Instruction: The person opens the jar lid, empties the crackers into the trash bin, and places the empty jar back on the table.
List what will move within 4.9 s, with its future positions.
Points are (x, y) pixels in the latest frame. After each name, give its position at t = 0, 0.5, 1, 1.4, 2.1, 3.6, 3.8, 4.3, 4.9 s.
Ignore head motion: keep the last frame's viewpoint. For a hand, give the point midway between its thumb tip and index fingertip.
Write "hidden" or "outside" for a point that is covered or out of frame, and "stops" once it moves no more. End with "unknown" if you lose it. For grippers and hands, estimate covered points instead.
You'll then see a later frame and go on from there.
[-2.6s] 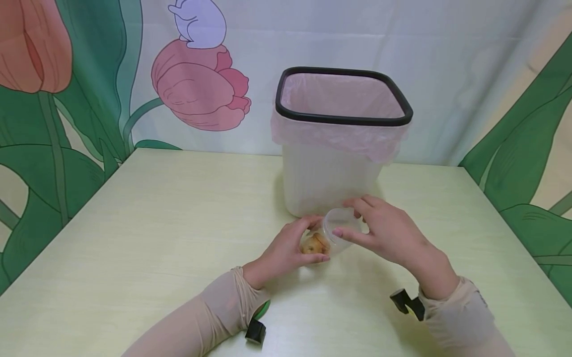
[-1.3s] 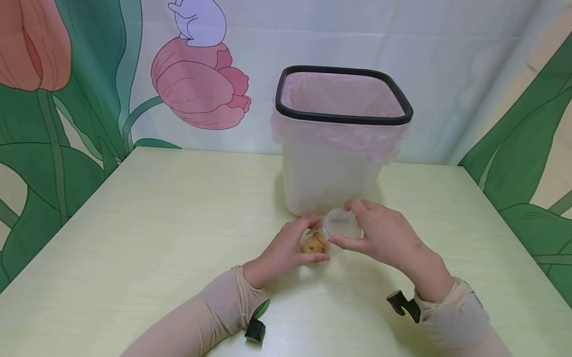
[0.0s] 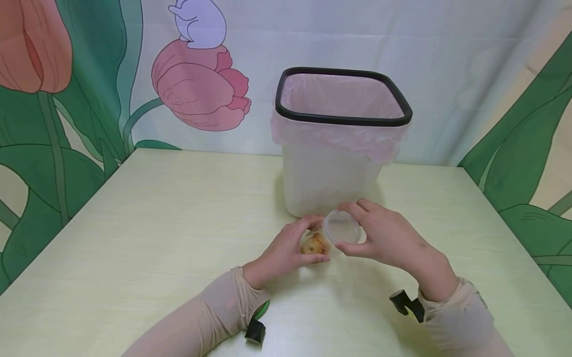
round translucent jar lid: (342, 228) (342, 228) (343, 228) (343, 228) (346, 223) (361, 214) (362, 215) (363, 220) (369, 224)
right hand: (328, 223) (327, 223) (327, 224) (327, 223) (329, 217) (342, 207) (344, 208) (345, 213) (352, 215)

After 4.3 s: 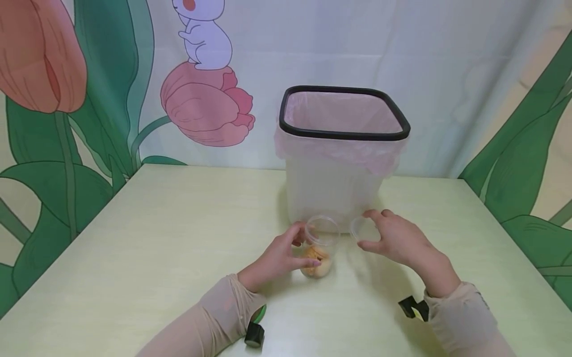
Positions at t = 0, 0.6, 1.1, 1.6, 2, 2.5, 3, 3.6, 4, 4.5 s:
round translucent jar lid: (366, 231) (372, 235) (381, 237) (383, 240) stops
right hand: (348, 223) (354, 226) (360, 229) (362, 232) (362, 235) (363, 235) (363, 234) (361, 232) (361, 227) (361, 216)

